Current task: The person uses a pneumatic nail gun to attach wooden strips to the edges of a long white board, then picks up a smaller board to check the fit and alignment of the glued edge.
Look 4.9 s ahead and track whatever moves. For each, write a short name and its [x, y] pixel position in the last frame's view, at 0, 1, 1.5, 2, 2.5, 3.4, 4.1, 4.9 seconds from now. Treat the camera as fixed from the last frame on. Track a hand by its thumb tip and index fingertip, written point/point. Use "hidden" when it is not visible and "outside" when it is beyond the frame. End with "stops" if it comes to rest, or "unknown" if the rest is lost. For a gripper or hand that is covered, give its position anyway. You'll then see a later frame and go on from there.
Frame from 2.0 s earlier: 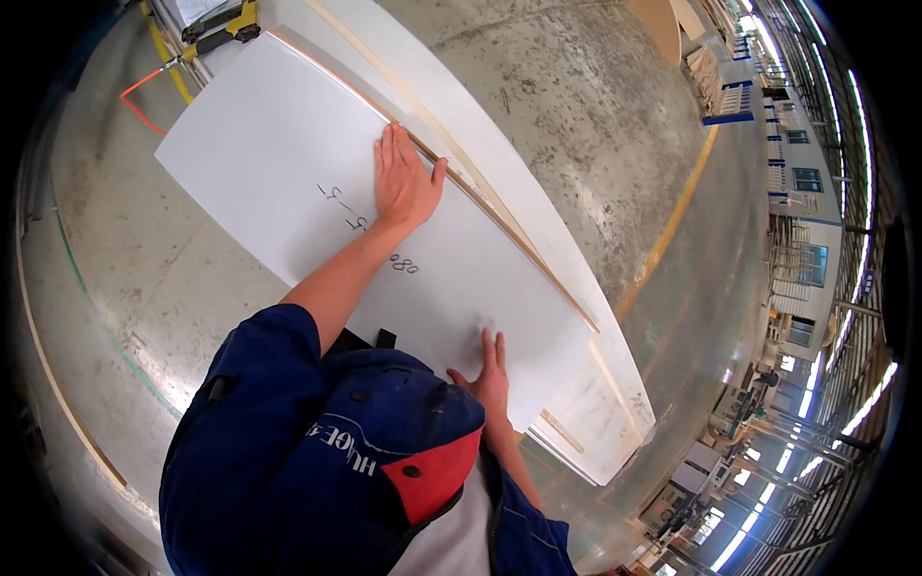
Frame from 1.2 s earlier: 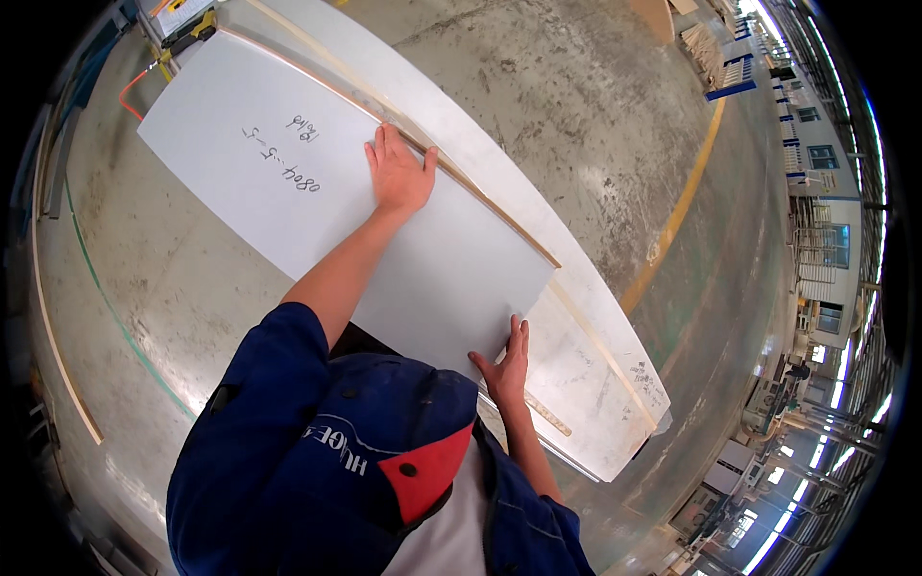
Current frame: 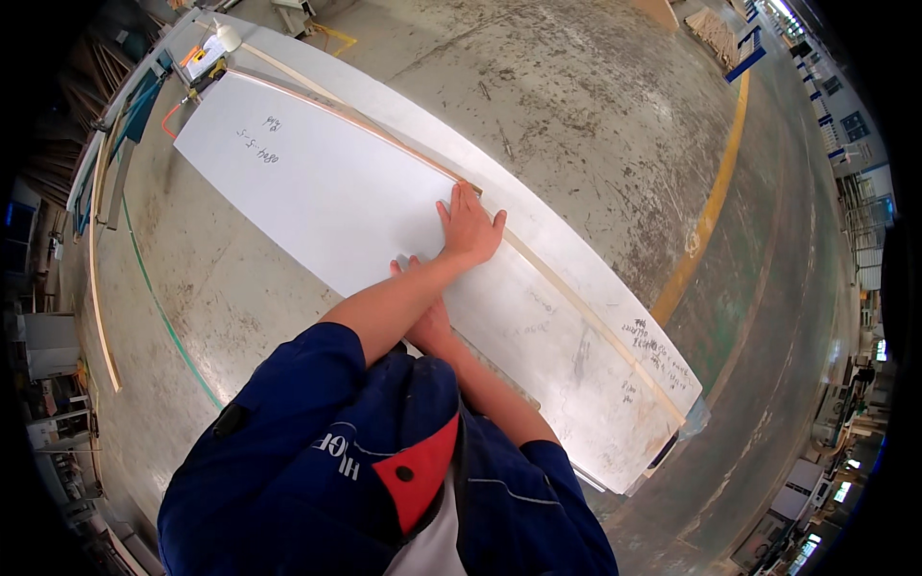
left hand: [500, 214]/[461, 184] [418, 180]/[391, 147] [418, 176]/[389, 146] [414, 175]/[383, 148] [441, 197]/[415, 162] [418, 206]/[416, 196] [421, 206]/[424, 197] [376, 130]/[374, 135]

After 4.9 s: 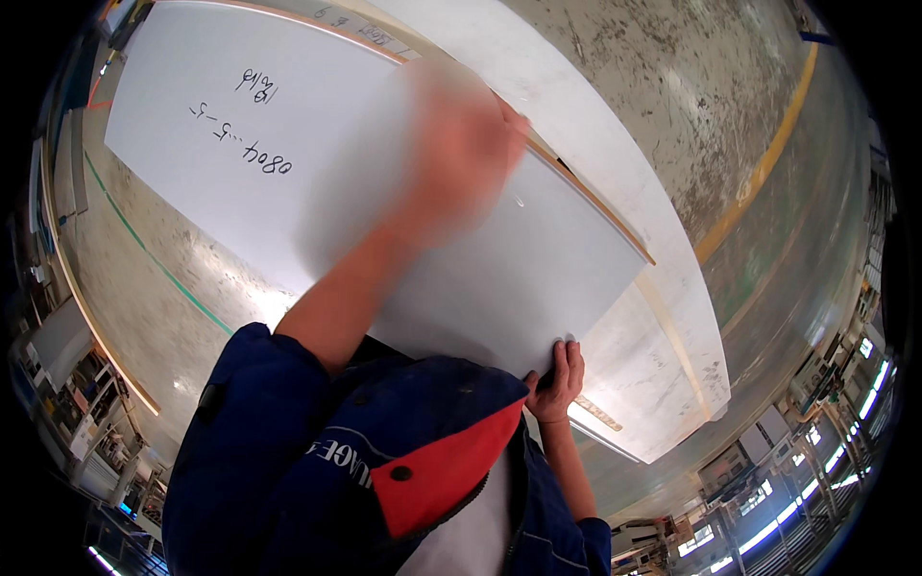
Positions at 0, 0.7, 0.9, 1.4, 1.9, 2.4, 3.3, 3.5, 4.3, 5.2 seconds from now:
left hand: [516, 131]/[508, 138] [537, 164]/[528, 174] [589, 194]/[573, 196] [687, 340]/[676, 332] [332, 368]/[386, 322] [237, 339]/[250, 325] [144, 314]/[157, 305] [119, 280]/[133, 271] unknown
right hand: [533, 370]/[560, 341] [533, 367]/[557, 338] [530, 366]/[555, 337] [515, 368]/[534, 341] [526, 370]/[542, 342] [492, 205]/[561, 182] [321, 142]/[376, 104] [249, 135]/[286, 81] [204, 125]/[229, 89] [170, 184]/[193, 165]

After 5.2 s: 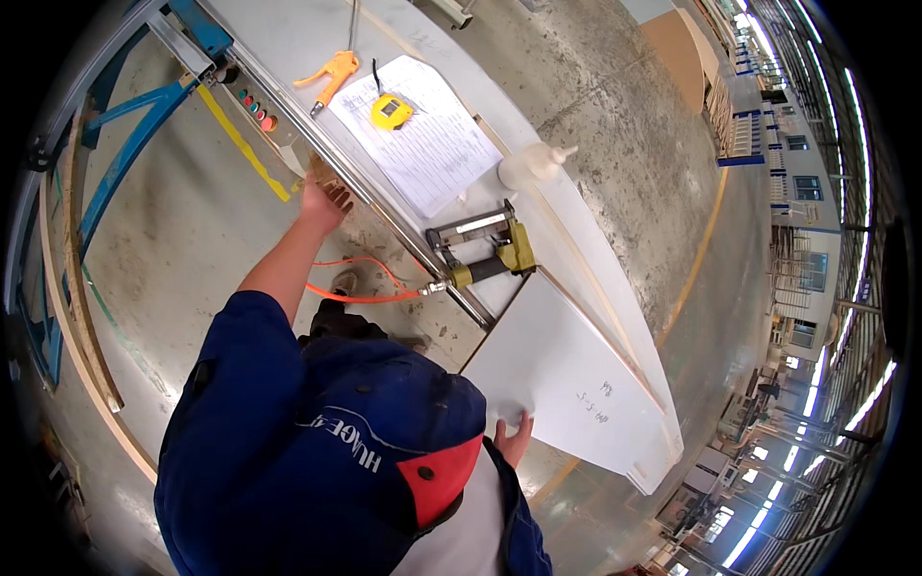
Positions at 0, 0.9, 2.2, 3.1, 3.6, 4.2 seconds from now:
left hand: [311, 173]/[337, 187] [349, 169]/[369, 169] [320, 174]/[340, 183] [309, 184]/[337, 175] [350, 173]/[373, 178] [409, 215]/[409, 215]

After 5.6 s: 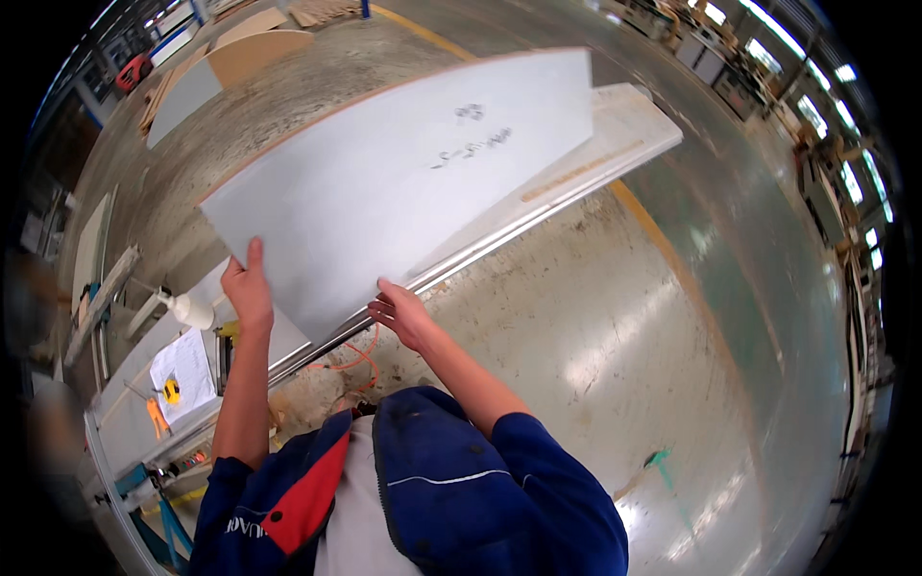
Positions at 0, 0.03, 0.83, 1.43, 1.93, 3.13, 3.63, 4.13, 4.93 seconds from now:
long white board with brown underside and wooden edge strips: [425, 166] [421, 169] [424, 209] [452, 236] [471, 237] [449, 230] [447, 230] [453, 221] [457, 223]
left hand: [258, 240]/[259, 240] [260, 242]/[261, 241] [301, 312]/[296, 288] [303, 331]/[300, 306] [303, 331]/[306, 301] [262, 325]/[268, 298] [261, 321]/[266, 293] [254, 310]/[263, 295] [258, 319]/[264, 295]
right hand: [382, 281]/[375, 287] [384, 286]/[378, 289] [503, 223]/[507, 215] [501, 234]/[491, 223] [487, 272]/[486, 263] [503, 258]/[491, 213] [469, 275]/[441, 239] [575, 210]/[595, 169] [591, 202]/[588, 164]

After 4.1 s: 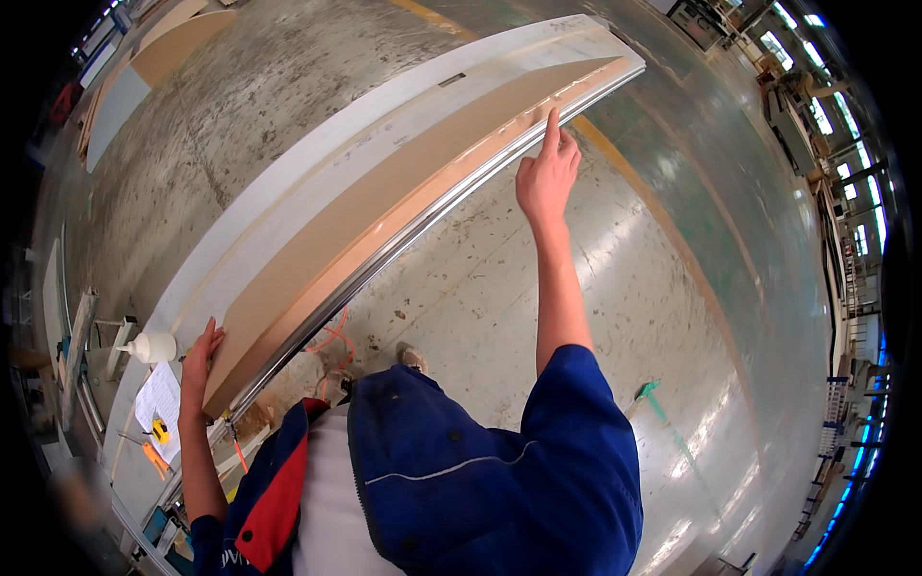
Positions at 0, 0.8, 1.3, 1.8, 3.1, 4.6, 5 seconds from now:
long white board with brown underside and wooden edge strips: [396, 190] [400, 191] [392, 202] [398, 203] [412, 214] [402, 167] [408, 171]
left hand: [207, 337]/[212, 317] [214, 345]/[213, 317] [206, 334]/[216, 327] [208, 336]/[216, 320] [255, 368]/[257, 332] [341, 515]/[327, 517] [337, 520]/[328, 524]
right hand: [536, 162]/[556, 114] [553, 149]/[546, 107] [436, 250]/[410, 206] [387, 294]/[349, 254] [441, 257]/[434, 247] [415, 237]/[442, 209] [286, 239]/[288, 195]

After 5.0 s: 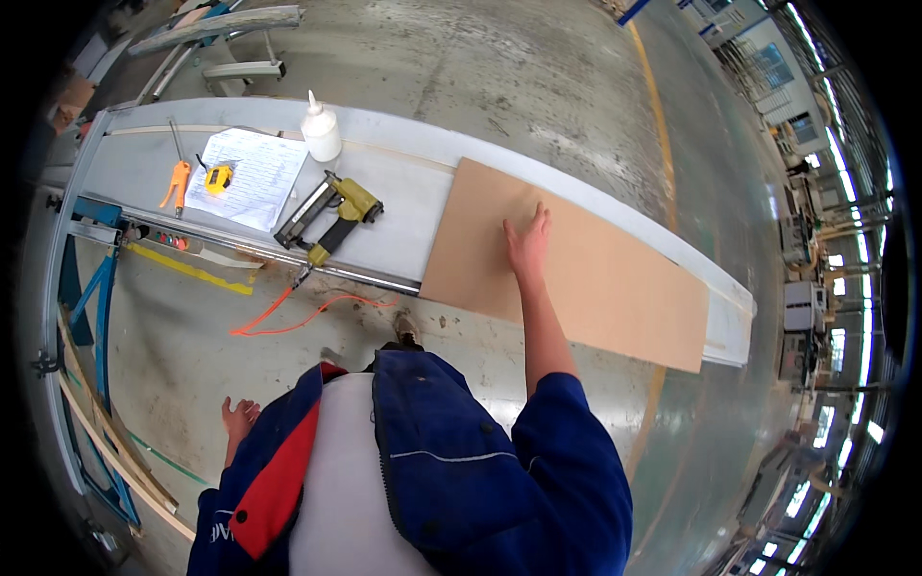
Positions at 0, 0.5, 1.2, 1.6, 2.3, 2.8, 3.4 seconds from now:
left hand: [247, 402]/[232, 394] [299, 462]/[275, 464] [234, 353]/[249, 336] [180, 315]/[218, 278] [313, 321]/[311, 328] [523, 342]/[522, 336] [661, 339]/[665, 328]
right hand: [507, 224]/[544, 204] [485, 165]/[506, 145] [471, 228]/[495, 197] [522, 291]/[544, 265] [601, 432]/[624, 437] [575, 462]/[585, 467] [656, 456]/[665, 454]

